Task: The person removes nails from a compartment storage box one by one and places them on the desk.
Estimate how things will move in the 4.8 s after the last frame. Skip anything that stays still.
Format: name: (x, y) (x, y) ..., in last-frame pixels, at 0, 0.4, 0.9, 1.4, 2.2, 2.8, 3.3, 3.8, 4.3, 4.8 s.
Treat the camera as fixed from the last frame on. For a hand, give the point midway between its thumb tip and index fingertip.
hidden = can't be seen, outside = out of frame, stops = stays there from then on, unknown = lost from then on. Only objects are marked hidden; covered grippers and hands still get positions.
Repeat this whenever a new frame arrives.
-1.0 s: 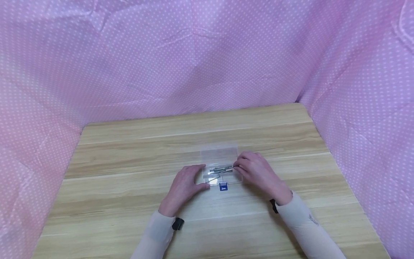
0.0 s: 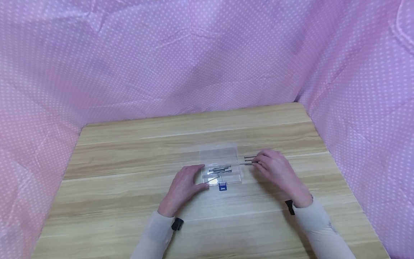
thin dark metal nail: (246, 164) (252, 165) (252, 165) stops
right hand: (254, 165) (257, 165) (259, 166) (259, 167) (258, 168) (259, 168) (259, 161) (249, 161) (237, 165) (229, 168)

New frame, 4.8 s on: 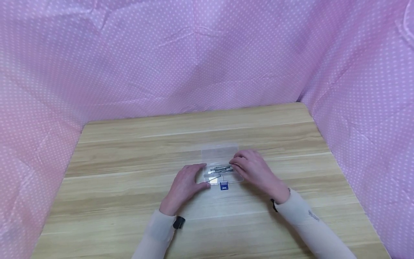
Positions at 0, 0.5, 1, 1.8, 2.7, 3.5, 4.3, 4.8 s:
thin dark metal nail: hidden hidden hidden hidden hidden (219, 169) (223, 168) (229, 169)
right hand: (231, 167) (223, 169) (220, 171) (219, 172) (219, 171) (222, 170) (228, 171) (234, 171)

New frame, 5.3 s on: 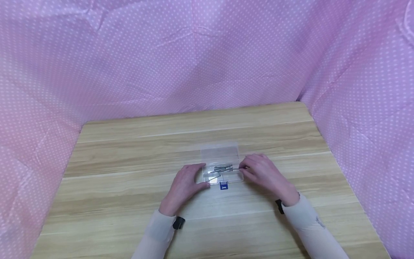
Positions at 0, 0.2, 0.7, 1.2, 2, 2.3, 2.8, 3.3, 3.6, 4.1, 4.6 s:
thin dark metal nail: (235, 169) (237, 169) (243, 169) (250, 168) (255, 168) stops
right hand: (239, 171) (241, 171) (248, 171) (255, 170) (260, 169) (261, 169) (259, 169) (258, 170) (259, 170) (259, 167) (252, 163)

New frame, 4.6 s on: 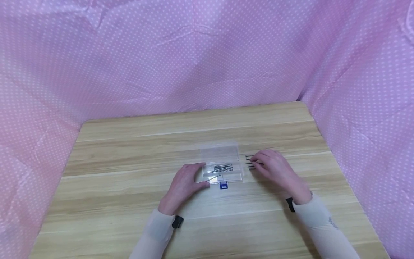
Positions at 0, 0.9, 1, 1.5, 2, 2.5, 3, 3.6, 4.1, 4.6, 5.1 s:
right hand: (252, 163) (231, 169) (230, 169) (225, 170) (224, 170) (223, 171) (224, 173) (225, 171) stops

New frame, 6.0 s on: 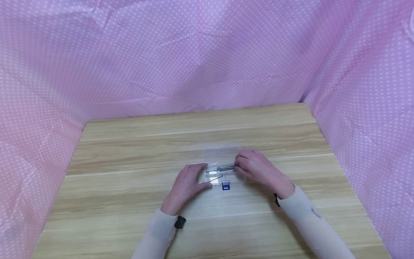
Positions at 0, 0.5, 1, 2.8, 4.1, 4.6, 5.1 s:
thin dark metal nail: (231, 167) (238, 168) (244, 168) (259, 170) (256, 172) hidden hidden
right hand: (235, 169) (243, 169) (250, 169) (263, 174) (255, 169) (236, 170) (227, 171)

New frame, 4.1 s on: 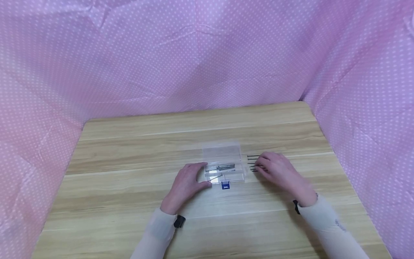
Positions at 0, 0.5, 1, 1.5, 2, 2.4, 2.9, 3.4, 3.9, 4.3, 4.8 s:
thin dark metal nail: hidden hidden hidden hidden hidden hidden (223, 169) (223, 169) (224, 167) (227, 165) (234, 161)
right hand: (255, 168) (236, 169) (228, 170) (226, 170) (226, 171) (226, 171) (226, 171) (226, 171) (226, 168) (230, 167) (235, 163)

